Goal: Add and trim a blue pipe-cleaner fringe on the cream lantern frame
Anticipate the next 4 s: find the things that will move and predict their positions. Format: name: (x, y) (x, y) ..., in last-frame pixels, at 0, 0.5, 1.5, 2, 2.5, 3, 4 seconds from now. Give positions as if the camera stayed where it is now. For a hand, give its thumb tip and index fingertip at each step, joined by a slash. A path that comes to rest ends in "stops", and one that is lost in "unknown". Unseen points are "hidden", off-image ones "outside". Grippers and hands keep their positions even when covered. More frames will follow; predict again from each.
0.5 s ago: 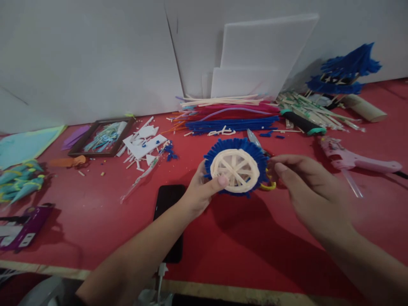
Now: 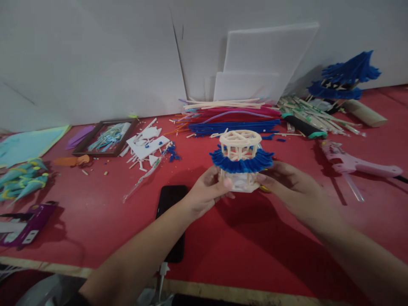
cream lantern frame with blue fringe: (241, 160) (243, 171) (241, 175) (239, 172) (240, 171) (238, 171) (243, 178)
left hand: (232, 178)/(229, 177) (250, 188)/(248, 177) (231, 173)/(235, 164) (230, 172)/(229, 156) (226, 170)/(231, 158) (216, 164)/(232, 164) (218, 161)/(239, 168)
right hand: (255, 177)/(252, 170) (253, 178)/(250, 178) (269, 178)/(264, 174) (270, 175)/(274, 188) (267, 175)/(268, 187) (275, 179)/(275, 178) (272, 191)/(269, 196)

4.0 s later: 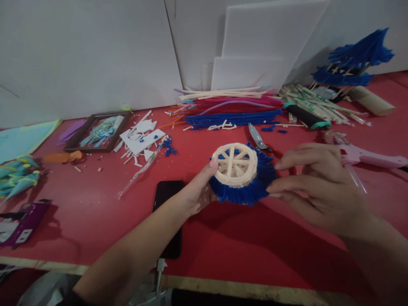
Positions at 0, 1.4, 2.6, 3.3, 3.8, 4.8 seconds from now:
cream lantern frame with blue fringe: (241, 173) (240, 173) (249, 181) (242, 176) (243, 175) (243, 170)
left hand: (215, 155)/(237, 162) (223, 157)/(244, 166) (223, 160)/(239, 167) (216, 152)/(240, 166) (223, 155)/(241, 165) (226, 158)/(231, 158)
right hand: (272, 186)/(269, 192) (261, 192)/(261, 197) (299, 180)/(290, 170) (264, 196)/(259, 207) (264, 194)/(266, 202) (267, 190)/(266, 191)

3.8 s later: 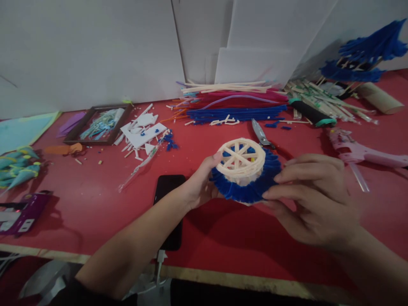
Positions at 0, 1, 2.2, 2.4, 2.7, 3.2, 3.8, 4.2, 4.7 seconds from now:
left hand: (225, 149)/(242, 161) (228, 152)/(233, 153) (225, 149)/(244, 160) (222, 149)/(241, 161) (224, 150)/(245, 160) (235, 157)/(244, 159) (237, 156)/(246, 159) (235, 153)/(247, 160) (238, 156)/(241, 157)
right hand: (266, 189)/(267, 197) (269, 185)/(268, 186) (271, 179)/(276, 187) (271, 179)/(277, 189) (276, 183)/(278, 190) (254, 191)/(258, 193) (255, 192)/(260, 199) (256, 190)/(259, 196) (255, 187)/(257, 191)

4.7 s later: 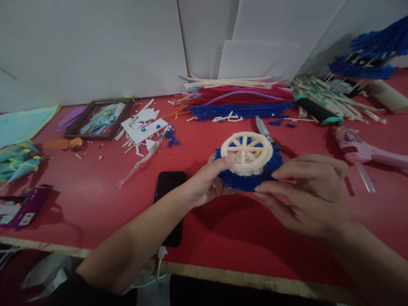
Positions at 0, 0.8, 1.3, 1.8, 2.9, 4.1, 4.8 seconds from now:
cream lantern frame with blue fringe: (247, 162) (256, 171) (245, 158) (246, 157) (245, 158) (257, 174) (247, 161)
left hand: (242, 153)/(243, 154) (240, 157)/(235, 148) (238, 152)/(219, 143) (238, 149)/(219, 145) (237, 149)/(223, 147) (248, 158)/(227, 148) (230, 143)/(241, 150)
right hand: (258, 185)/(260, 189) (273, 179)/(274, 167) (252, 189)/(255, 194) (250, 185)/(258, 192) (252, 184)/(255, 187) (273, 169)/(267, 168) (263, 182)/(267, 182)

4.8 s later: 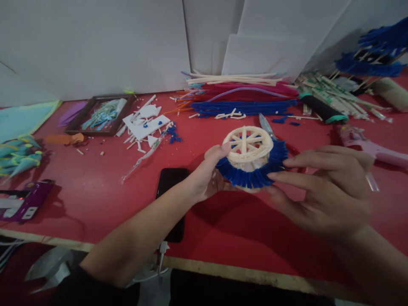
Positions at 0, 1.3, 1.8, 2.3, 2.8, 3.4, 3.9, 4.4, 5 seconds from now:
cream lantern frame with blue fringe: (251, 157) (253, 159) (252, 159) (252, 159) (253, 159) (260, 161) (261, 164) (257, 161) (256, 160)
left hand: (233, 139)/(243, 147) (236, 142)/(233, 143) (240, 142)/(242, 148) (241, 141)/(242, 146) (242, 140)/(239, 144) (239, 144)/(259, 157) (239, 148)/(259, 159) (234, 144)/(259, 156) (240, 143)/(257, 156)
right hand: (266, 179)/(271, 178) (266, 183)/(269, 190) (262, 188)/(268, 196) (268, 183)/(268, 189) (267, 186)/(269, 192) (259, 190)/(261, 183) (263, 195)/(266, 197) (264, 192)/(270, 194) (269, 187)/(270, 191)

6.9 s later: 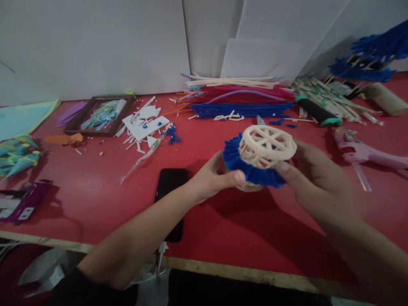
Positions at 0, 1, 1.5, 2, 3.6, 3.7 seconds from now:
cream lantern frame with blue fringe: (259, 157) (281, 158) (253, 156) (246, 153) hidden (249, 158)
left hand: (251, 179)/(245, 154) (265, 207)/(250, 151) (243, 169)/(235, 142) (230, 141)/(245, 140) unknown
right hand: (271, 157)/(269, 145) (259, 172)/(261, 169) (296, 157)/(294, 152) (263, 175)/(270, 183) (282, 179)/(279, 162) (286, 173)/(286, 149)

